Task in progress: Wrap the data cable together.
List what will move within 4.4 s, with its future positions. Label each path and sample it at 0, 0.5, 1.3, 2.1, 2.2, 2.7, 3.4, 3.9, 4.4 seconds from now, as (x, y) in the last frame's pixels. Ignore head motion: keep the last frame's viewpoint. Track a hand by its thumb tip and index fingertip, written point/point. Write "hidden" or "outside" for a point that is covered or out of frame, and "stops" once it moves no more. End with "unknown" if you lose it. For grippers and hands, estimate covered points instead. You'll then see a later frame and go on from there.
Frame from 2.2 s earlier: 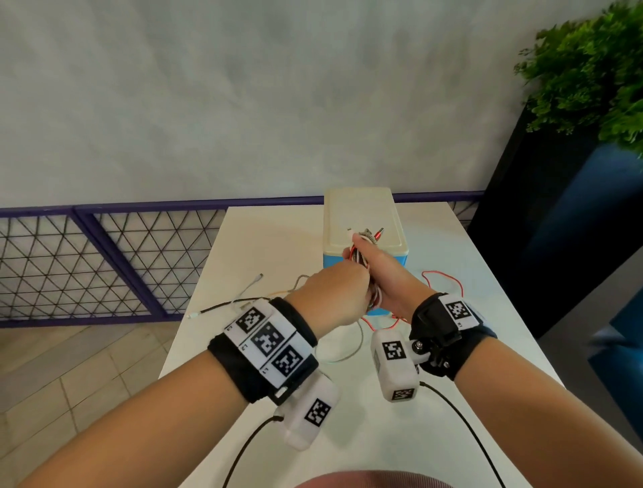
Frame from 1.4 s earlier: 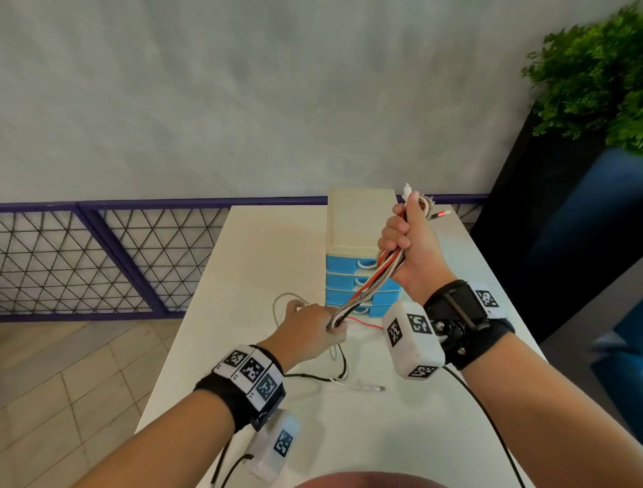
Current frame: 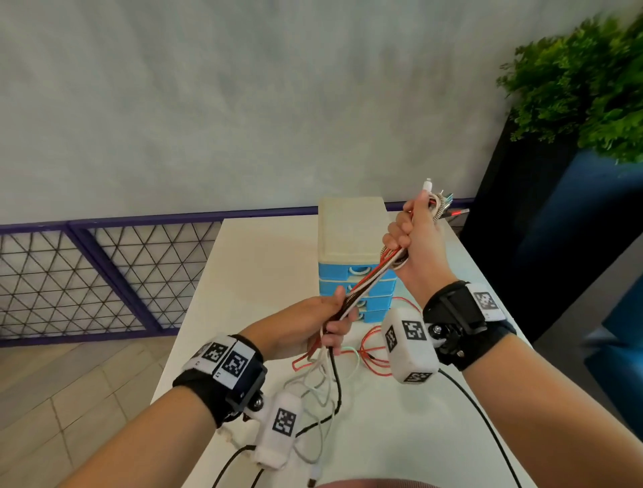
bundle of red, white and black data cables: (394, 258) (380, 265) (362, 309) (376, 264) (381, 259) (383, 248) (383, 252) (386, 250) (398, 249)
left hand: (349, 288)/(358, 318) (339, 286)/(333, 292) (340, 295)/(325, 254) (313, 310)/(315, 311) (298, 316)/(306, 310) (293, 277)/(304, 290) (327, 301)/(344, 288) (280, 305)/(284, 310) (264, 333)/(265, 335)
right hand: (424, 190)/(405, 208) (361, 228)/(352, 243) (325, 297)/(313, 297) (353, 239)/(341, 225) (362, 231)/(352, 218) (360, 221)/(348, 211) (360, 226)/(350, 218) (359, 224)/(345, 211) (374, 220)/(361, 207)

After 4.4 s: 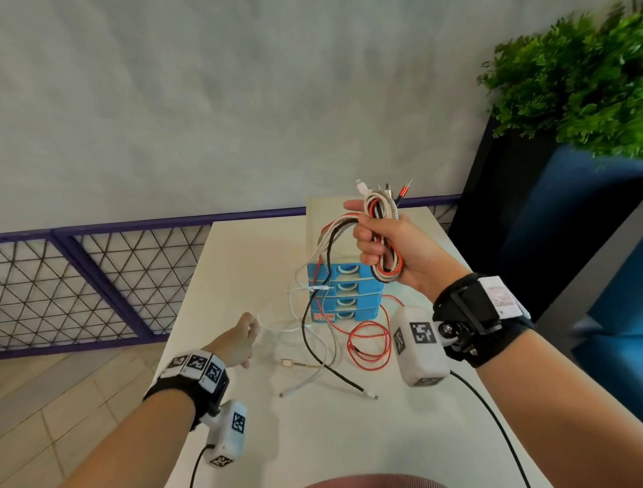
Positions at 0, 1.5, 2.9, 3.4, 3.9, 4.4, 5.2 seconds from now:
bundle of red, white and black data cables: (384, 247) (369, 263) (357, 267) (352, 282) (355, 265) (357, 269) (390, 257)
left hand: (254, 334)/(255, 337) (332, 252)/(338, 265) (352, 273)/(348, 261) (337, 291)/(334, 286) (362, 316)/(352, 335) (365, 312)/(354, 323) (324, 287)/(322, 325)
right hand: (358, 218)/(344, 206) (331, 247)/(311, 239) (357, 216)/(319, 253) (319, 255)/(318, 271) (341, 222)/(338, 243) (345, 214)/(345, 240) (395, 203)/(392, 223)

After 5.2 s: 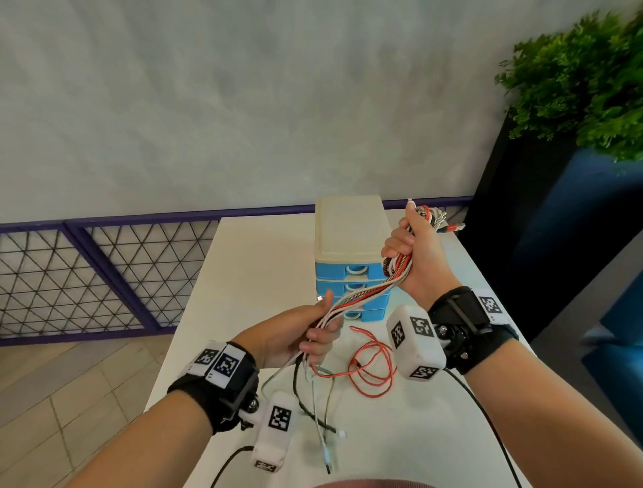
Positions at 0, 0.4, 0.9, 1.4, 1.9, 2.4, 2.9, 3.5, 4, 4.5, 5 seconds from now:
bundle of red, white and black data cables: (402, 260) (399, 265) (356, 298) (353, 308) (365, 295) (377, 284) (364, 289) (366, 287) (368, 261) (373, 263) (390, 262)
left hand: (334, 288)/(331, 326) (321, 292)/(309, 310) (319, 268)/(315, 281) (330, 290)/(316, 300) (323, 270)/(309, 294) (319, 276)/(316, 296) (368, 283)/(361, 277) (351, 301)/(350, 283) (356, 298)/(341, 284) (371, 309)/(360, 335) (328, 307)/(330, 322)
right hand: (409, 204)/(405, 225) (378, 228)/(384, 242) (331, 272)/(316, 286) (320, 315)/(318, 308) (337, 289)/(333, 287) (350, 268)/(351, 276) (365, 242)/(327, 272) (336, 267)/(337, 281) (351, 243)/(355, 246) (362, 223)/(374, 236) (377, 234)/(383, 238)

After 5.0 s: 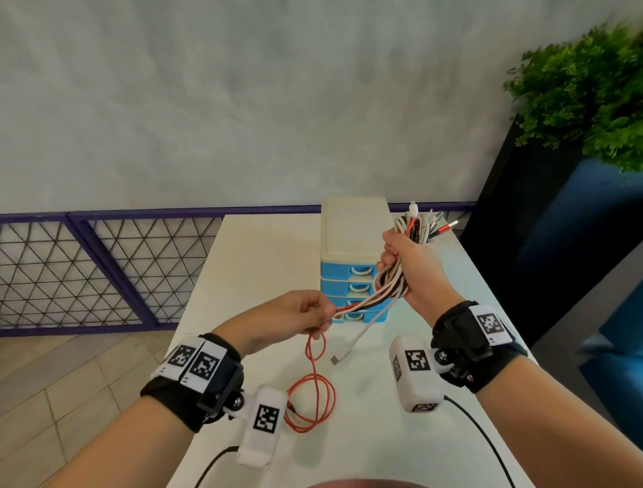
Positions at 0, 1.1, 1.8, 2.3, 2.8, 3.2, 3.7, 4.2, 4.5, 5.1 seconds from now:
bundle of red, white and black data cables: (398, 264) (373, 288) (369, 302) (367, 311) (386, 283) (423, 251) (379, 268) (373, 275) (364, 280) (361, 284)
left hand: (335, 307)/(337, 321) (334, 298)/(336, 297) (347, 296)/(342, 286) (334, 303)/(329, 263) (315, 280)/(323, 285) (276, 324)/(271, 341) (323, 249)/(339, 261) (356, 251)/(364, 251) (361, 246)/(363, 253) (341, 257)/(352, 260)
right hand: (385, 235)/(391, 239) (340, 267)/(347, 277) (347, 260)/(329, 287) (331, 299)/(332, 304) (364, 259)/(370, 262) (411, 224)/(412, 226) (355, 244)/(355, 244) (357, 235)/(349, 251) (369, 225)/(340, 249) (339, 259)/(335, 258)

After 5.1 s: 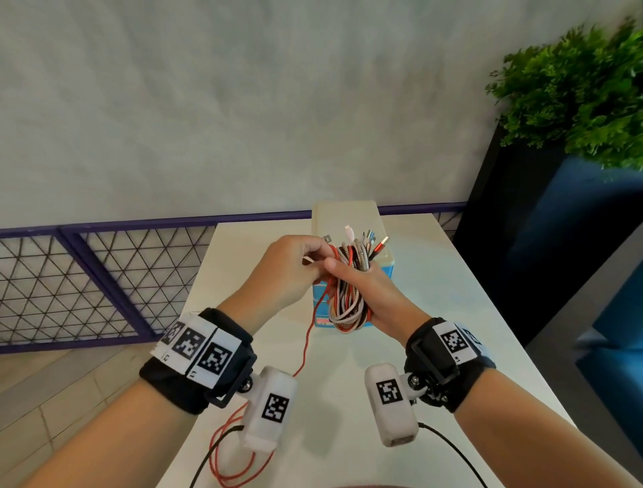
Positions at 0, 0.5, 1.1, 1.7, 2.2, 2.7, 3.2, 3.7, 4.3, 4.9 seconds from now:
bundle of red, white and black data cables: (349, 288) (355, 283) (393, 250) (360, 288) (376, 280) (357, 282) (359, 283) (388, 264) (364, 296) (360, 289)
left hand: (328, 262)/(338, 265) (324, 243)/(329, 251) (347, 333)/(345, 361) (341, 284)/(329, 275) (299, 255)/(304, 276) (365, 278)/(364, 289) (359, 279)/(354, 293) (316, 321)/(322, 337) (332, 275)/(319, 271) (345, 278)/(351, 285)
right hand: (326, 264)/(322, 263) (339, 269)/(338, 265) (382, 233)/(380, 233) (338, 275)/(330, 270) (357, 269)/(355, 271) (339, 248)/(336, 262) (341, 269)/(343, 267) (368, 252)/(367, 252) (339, 290)/(333, 287) (336, 265)/(334, 270)

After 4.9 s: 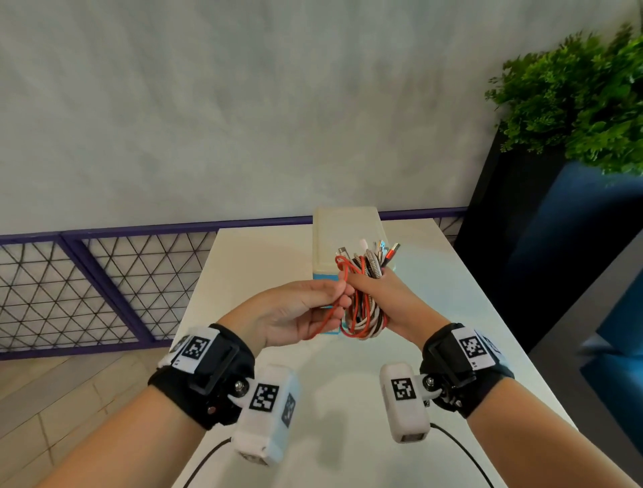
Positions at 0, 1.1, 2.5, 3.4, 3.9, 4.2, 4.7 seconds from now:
bundle of red, white and black data cables: (362, 296) (402, 267) (372, 296) (408, 268) (358, 298) (350, 307) (354, 340)
left hand: (346, 285)/(353, 293) (344, 324)/(339, 339) (322, 285)/(334, 285) (338, 331)/(341, 350) (339, 287)/(336, 274) (321, 290)/(313, 276) (329, 317)/(359, 281)
right hand: (337, 272)/(336, 277) (391, 249)/(392, 244) (351, 278)/(352, 277) (402, 251)/(402, 246) (339, 281)/(328, 275) (327, 300)/(325, 293) (319, 337)/(318, 342)

